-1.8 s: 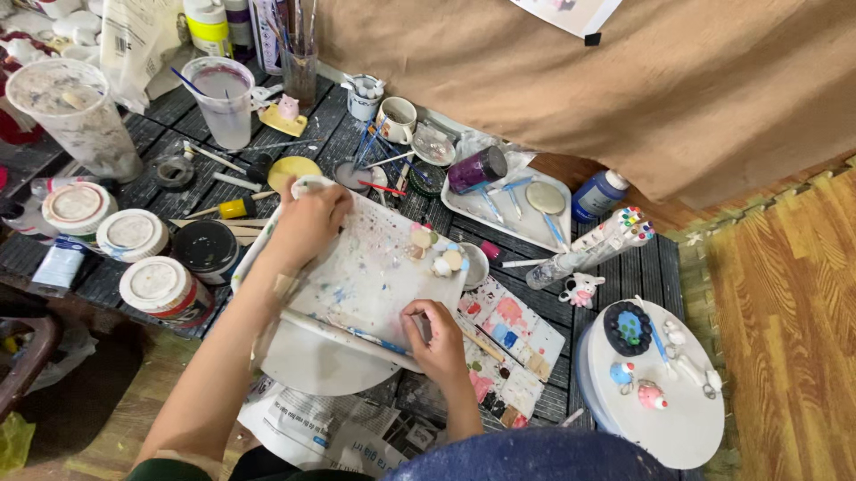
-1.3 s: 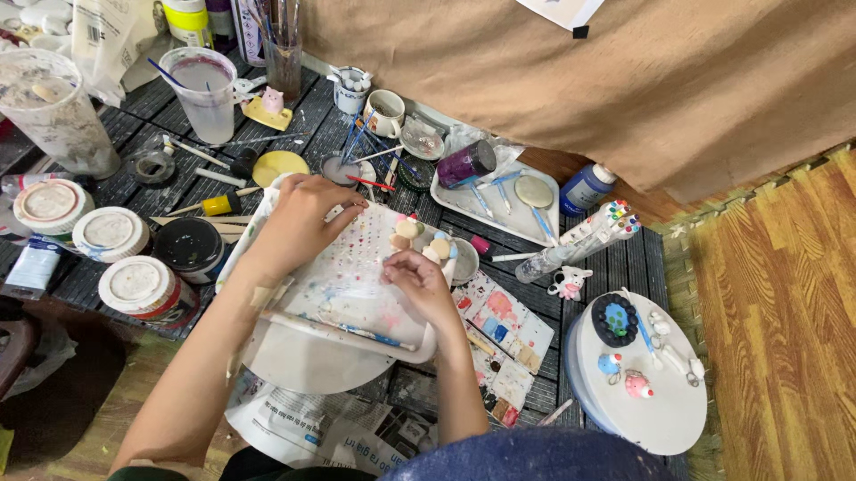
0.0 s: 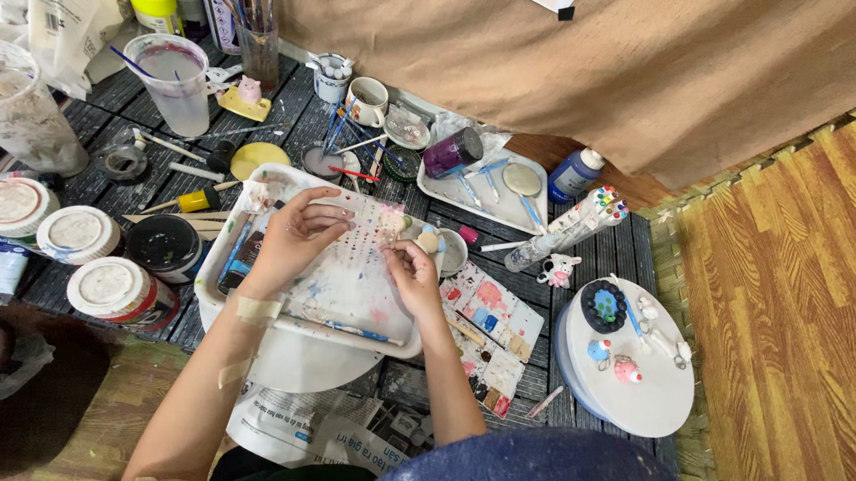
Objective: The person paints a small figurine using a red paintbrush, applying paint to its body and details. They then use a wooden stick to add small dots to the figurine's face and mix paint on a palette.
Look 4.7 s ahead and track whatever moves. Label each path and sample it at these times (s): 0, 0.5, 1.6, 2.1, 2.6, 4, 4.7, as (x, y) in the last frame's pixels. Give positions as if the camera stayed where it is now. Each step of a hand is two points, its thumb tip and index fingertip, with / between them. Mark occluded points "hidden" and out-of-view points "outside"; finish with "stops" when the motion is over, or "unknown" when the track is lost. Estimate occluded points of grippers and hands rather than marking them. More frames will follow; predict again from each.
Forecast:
clear sheet of colored gem stickers: (358, 240) (366, 256) (370, 272) (365, 262) (328, 241) (315, 222) (315, 222)
left hand: (345, 230)/(338, 191) (346, 244)/(350, 222) (356, 238)/(360, 212) (299, 281)/(297, 251) (321, 327)/(319, 305) (320, 329)/(311, 317) (298, 321)/(284, 325)
right hand: (388, 255)/(387, 251) (402, 249)/(403, 245) (400, 252)/(401, 247) (395, 248)/(397, 239) (351, 233)/(355, 227) (427, 230)/(445, 213) (409, 258)/(444, 217)

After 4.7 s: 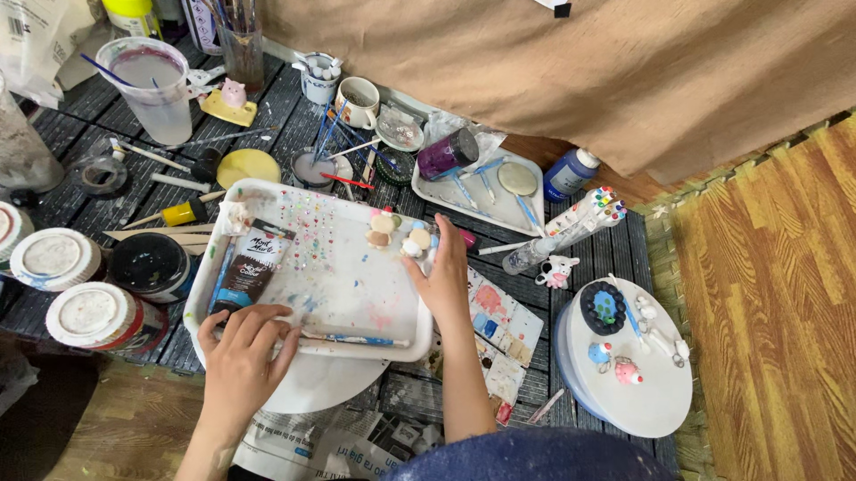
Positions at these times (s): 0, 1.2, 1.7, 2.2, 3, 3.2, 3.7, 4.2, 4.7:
blue-eared figurine keychain: (417, 239) (417, 239) (417, 239) (414, 246) (439, 253) (440, 267) (437, 289) (403, 306) (377, 322)
left hand: (295, 331)/(282, 336) (296, 334)/(284, 331) (294, 333)/(282, 330) (293, 334)/(283, 331) (289, 331)/(279, 330) (289, 330)/(278, 331) (292, 324)/(280, 321) (402, 346)/(367, 278) (384, 350)/(379, 288)
right hand: (405, 260)/(440, 217) (405, 259)/(428, 217) (403, 260)/(429, 219) (403, 261)/(427, 222) (459, 251)/(454, 235) (473, 262)/(433, 247) (472, 280)/(429, 260) (417, 313)/(421, 268) (387, 341)/(401, 278)

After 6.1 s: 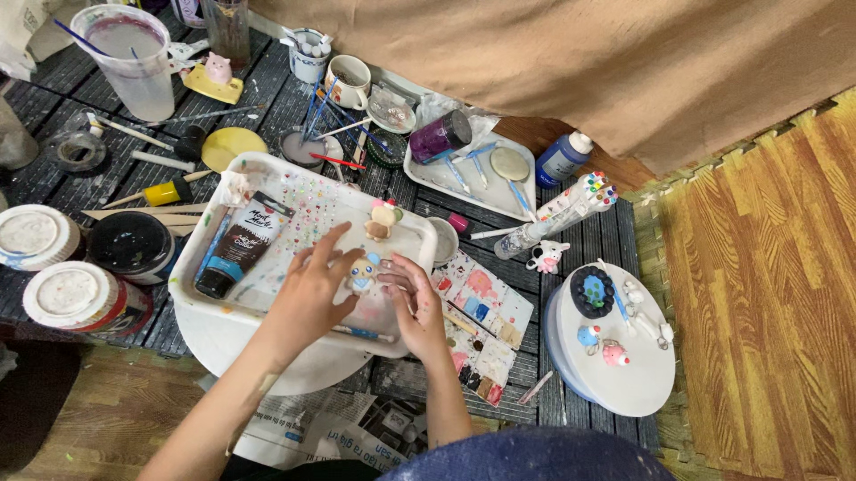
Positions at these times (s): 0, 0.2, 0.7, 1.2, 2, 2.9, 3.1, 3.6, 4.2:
blue-eared figurine keychain: (362, 271) (360, 269) (365, 284) (348, 267) (362, 245) (366, 286) (367, 284) (379, 281) (379, 281)
left hand: (354, 300)/(361, 255) (353, 298)/(357, 251) (357, 314)/(364, 264) (344, 293)/(345, 247) (366, 273)/(362, 228) (363, 314)/(366, 268) (360, 317)/(365, 261) (110, 316)/(15, 277) (118, 304)/(2, 274)
right hand: (391, 289)/(393, 258) (388, 290)/(393, 264) (394, 286)/(394, 265) (396, 288)/(396, 270) (404, 289)/(403, 276) (403, 288)/(402, 276) (403, 289)/(400, 276) (389, 287)/(390, 277) (332, 296)/(330, 281)

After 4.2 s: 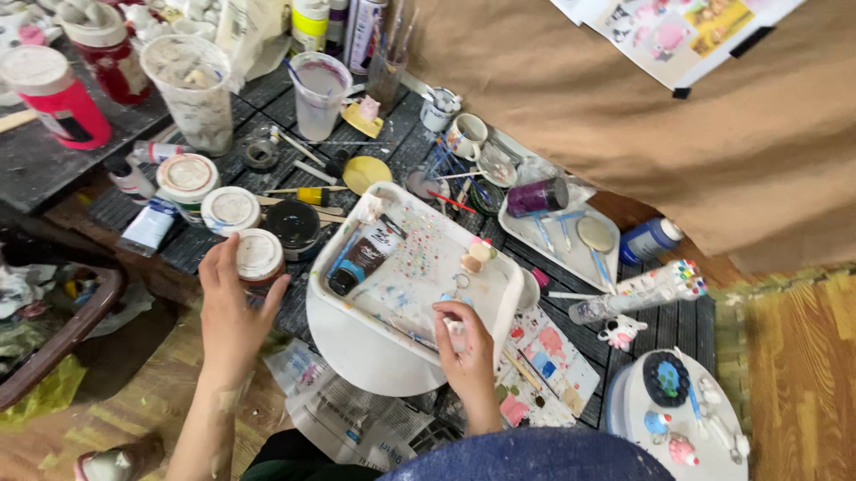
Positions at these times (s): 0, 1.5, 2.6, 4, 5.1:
small black-capped bottle: (130, 178) (480, 395) (513, 431) hidden hidden
wooden stick: (523, 370) (523, 370) (542, 363) (488, 432) (466, 426)
left hand: (284, 278)/(231, 234) (478, 408)/(486, 365) (516, 447)/(526, 418) (482, 433)/(495, 414) (447, 427)/(447, 423)
right hand: (439, 321)/(441, 307) (483, 389)/(495, 381) (548, 384)/(558, 375) (494, 448)/(484, 434) (486, 447)/(484, 429)

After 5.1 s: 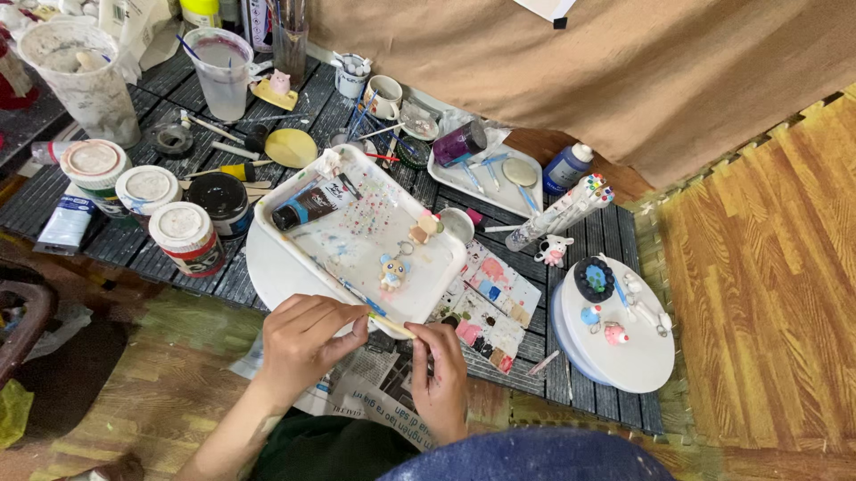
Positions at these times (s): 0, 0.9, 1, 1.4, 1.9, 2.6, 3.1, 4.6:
left hand: (362, 317)/(359, 311) (371, 328)/(368, 312) (370, 327)/(366, 312) (375, 321)/(372, 312) (369, 320)/(369, 311) (376, 322)/(377, 307) (373, 320)/(370, 306) (389, 323)/(396, 291)

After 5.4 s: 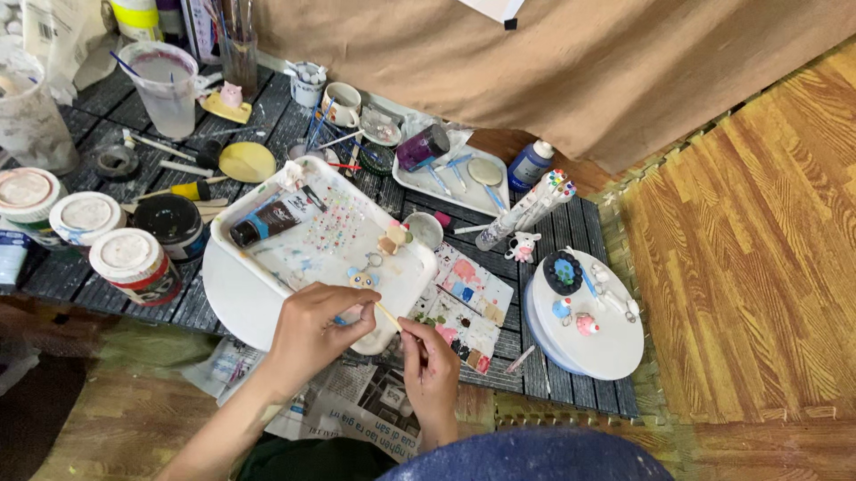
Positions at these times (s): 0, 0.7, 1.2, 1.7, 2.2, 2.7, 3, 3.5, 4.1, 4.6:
wooden stick: (389, 317) (389, 323) (387, 323) (386, 324) (383, 318) (389, 328) (392, 329) (397, 325) (402, 321) (408, 322)
left hand: (370, 313)/(375, 295) (372, 317)/(375, 295) (368, 318)/(369, 301) (361, 308)/(372, 293) (361, 312)/(364, 298) (368, 329)/(373, 313) (371, 328)/(372, 313) (381, 327)/(384, 312) (380, 315)/(382, 307) (395, 324)/(394, 306)
right hand: (406, 334)/(404, 321) (405, 334)/(395, 328) (402, 335)/(393, 330) (402, 335)/(392, 331) (403, 335)/(401, 324) (409, 341)/(407, 332) (412, 340)/(412, 332) (412, 340)/(418, 333) (415, 338)/(421, 330) (417, 336)/(423, 328)

